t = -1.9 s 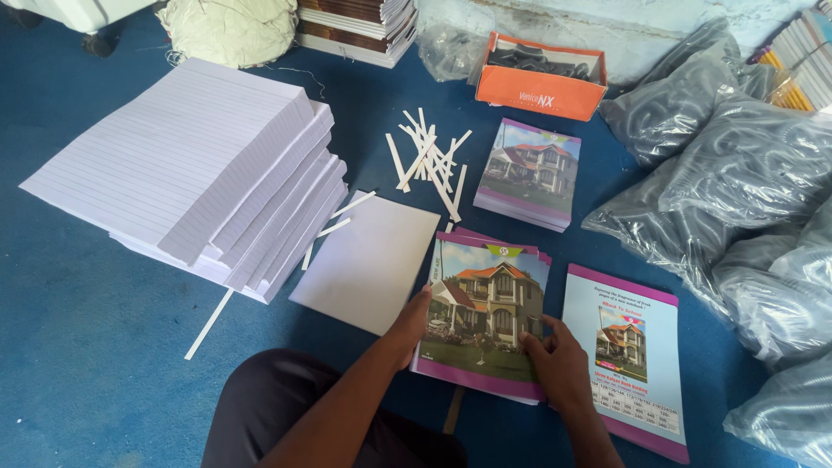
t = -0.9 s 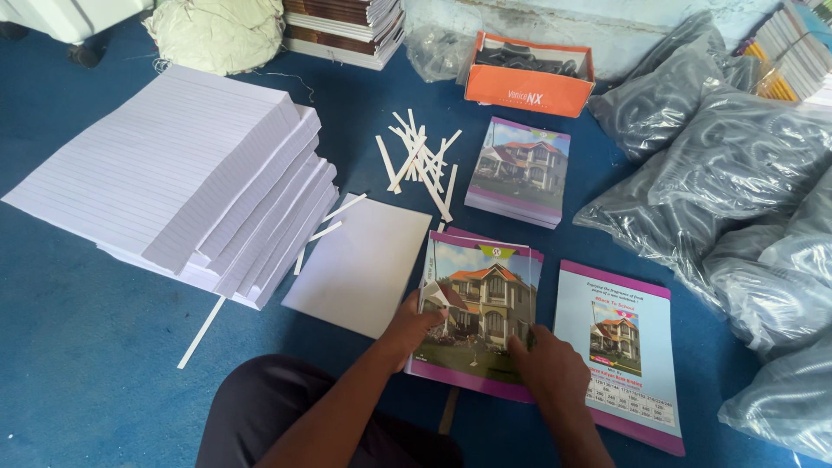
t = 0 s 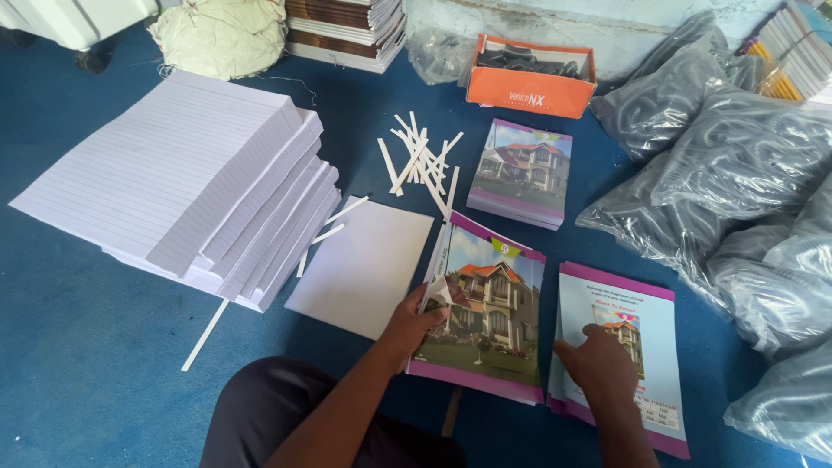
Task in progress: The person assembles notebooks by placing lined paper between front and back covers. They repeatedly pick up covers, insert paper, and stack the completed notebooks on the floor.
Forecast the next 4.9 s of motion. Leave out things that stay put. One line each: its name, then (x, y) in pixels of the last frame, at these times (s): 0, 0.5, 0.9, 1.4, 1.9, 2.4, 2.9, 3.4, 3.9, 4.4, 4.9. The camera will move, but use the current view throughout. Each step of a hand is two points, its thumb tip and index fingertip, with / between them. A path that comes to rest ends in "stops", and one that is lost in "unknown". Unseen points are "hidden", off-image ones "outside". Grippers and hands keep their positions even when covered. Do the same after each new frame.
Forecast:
notebook with purple house-picture cover: (481, 307) (463, 268) (454, 260) (470, 270) (490, 288) (490, 300) (490, 310) stops
light blue back cover with white reverse: (621, 354) (649, 330) (567, 302) (499, 360) (497, 380) hidden hidden hidden hidden hidden hidden
left hand: (449, 313)/(439, 283) (425, 281)/(418, 262) (417, 275)/(415, 256) (432, 285)/(425, 265) (457, 295)/(449, 275) (460, 303)/(450, 281) (463, 307)/(450, 287) (445, 300)/(440, 294) (406, 311)/(384, 277) (390, 294)/(390, 289) (394, 282)/(395, 279)
right hand: (556, 345)/(586, 337) (671, 306)/(675, 308) (631, 300)/(619, 296) (550, 327)/(541, 326) (550, 330)/(534, 327) (547, 315)/(529, 333) (529, 326)/(526, 335) (521, 328)/(529, 331) stops

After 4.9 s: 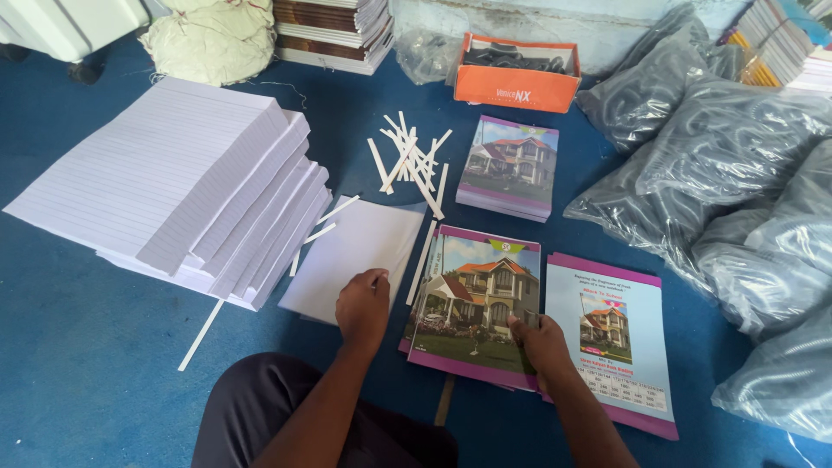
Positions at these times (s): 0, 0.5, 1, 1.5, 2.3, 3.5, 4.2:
translucent plastic cover sheet: (356, 261) (390, 270) (465, 292) (486, 302) stops
left hand: (383, 276)/(385, 274) (408, 272)/(405, 269) (473, 304)/(472, 302) (498, 338)/(492, 338) (416, 303)/(398, 279) (427, 310)/(425, 299) (428, 318)/(422, 305)

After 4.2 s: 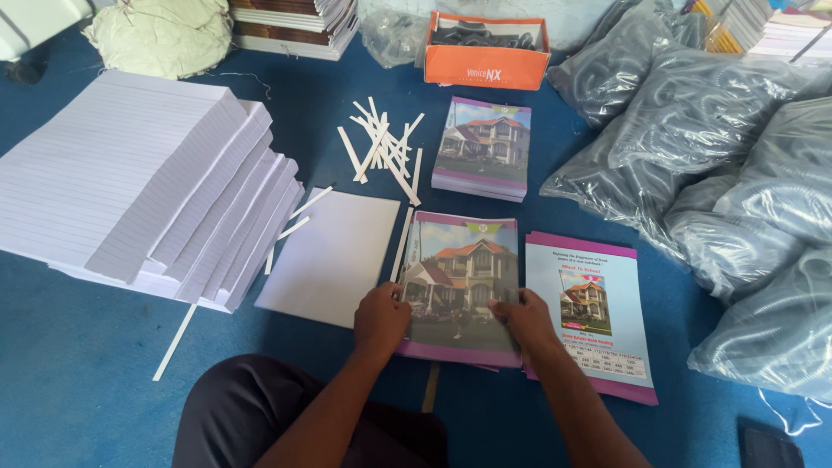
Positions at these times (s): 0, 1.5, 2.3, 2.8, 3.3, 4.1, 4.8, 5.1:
notebook with purple house-picture cover: (460, 286) (457, 261) (458, 253) (462, 257) (462, 261) (459, 260) (448, 258) (455, 254)
left hand: (405, 305)/(399, 292) (381, 245)/(382, 229) stops
right hand: (490, 304)/(501, 300) (523, 266)/(531, 232) (516, 271)/(521, 256) (524, 273)/(531, 257) (532, 274)/(531, 259) (526, 279)/(522, 261) (477, 249)/(475, 201) (430, 263)/(432, 206)

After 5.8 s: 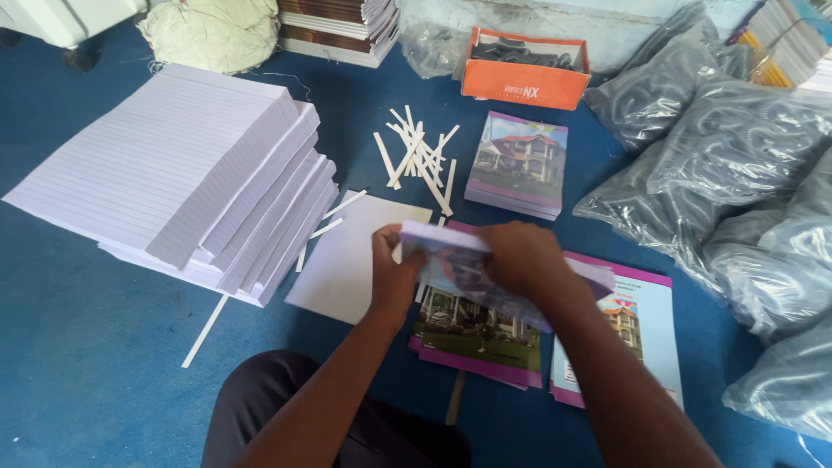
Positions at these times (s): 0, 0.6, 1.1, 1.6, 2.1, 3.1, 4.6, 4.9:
notebook with purple house-picture cover: (497, 273) (514, 243) (524, 255) (523, 260) (520, 259) (518, 252) (516, 250) (525, 215)
left hand: (423, 250)/(406, 226) (467, 246)/(465, 234) (473, 255)/(461, 233) (474, 259)/(466, 240) (477, 260)/(465, 246) (476, 257)/(455, 229) (472, 251)/(461, 248) (483, 213)/(470, 216)
right hand: (490, 265)/(480, 249) (550, 250)/(548, 236) (548, 273)/(545, 264) (542, 279)/(555, 264) (536, 284)/(549, 267) (537, 275)/(551, 255) (556, 288)/(557, 271) (569, 250)/(565, 241)

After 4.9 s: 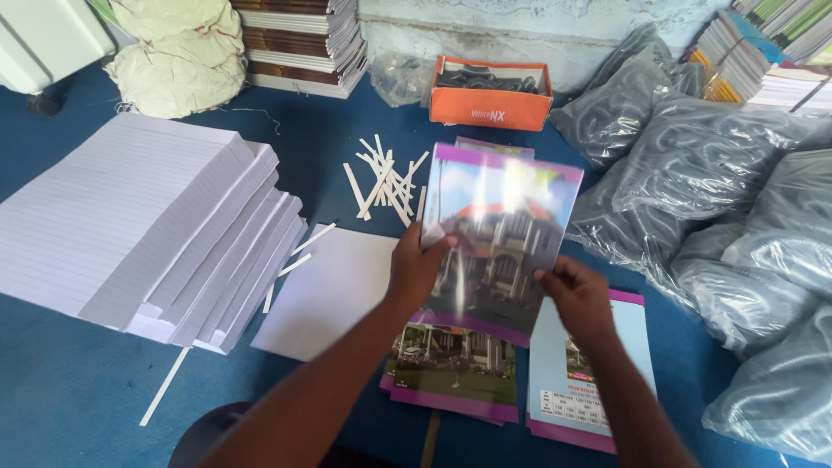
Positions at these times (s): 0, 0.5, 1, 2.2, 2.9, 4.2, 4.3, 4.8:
notebook with purple house-picture cover: (493, 242) (496, 220) (495, 187) (492, 176) stops
left hand: (450, 242)/(438, 245) (455, 194)/(453, 204) (457, 167)/(456, 171) (460, 160)/(460, 158) (459, 160)/(458, 160) (460, 166)/(450, 170) (459, 167)/(450, 171) (458, 158)/(452, 169)
right hand: (539, 276)/(535, 266) (549, 219)/(545, 218) (542, 186)/(539, 189) (527, 172)/(527, 174) (526, 178)/(534, 179) (524, 177)/(532, 179) (525, 177)/(532, 178) (523, 176)/(543, 165)

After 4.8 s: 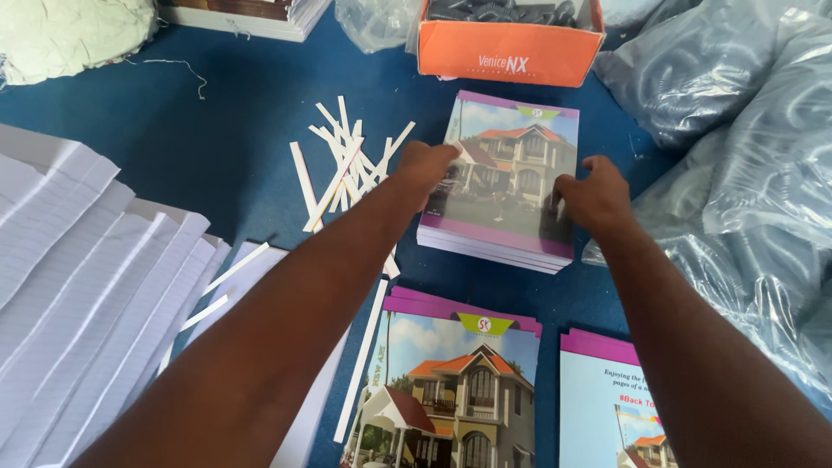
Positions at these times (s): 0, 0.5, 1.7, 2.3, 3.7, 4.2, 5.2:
stack of purple house-picture front covers: (447, 391) (447, 391) (446, 409) (449, 413) outside stops
left hand: (456, 150)/(447, 163) (426, 140)/(414, 157) (386, 407)/(386, 379) outside outside/(316, 460) outside outside
right hand: (557, 180)/(589, 160) (597, 179)/(633, 177) (536, 429)/(561, 385) outside outside outside outside

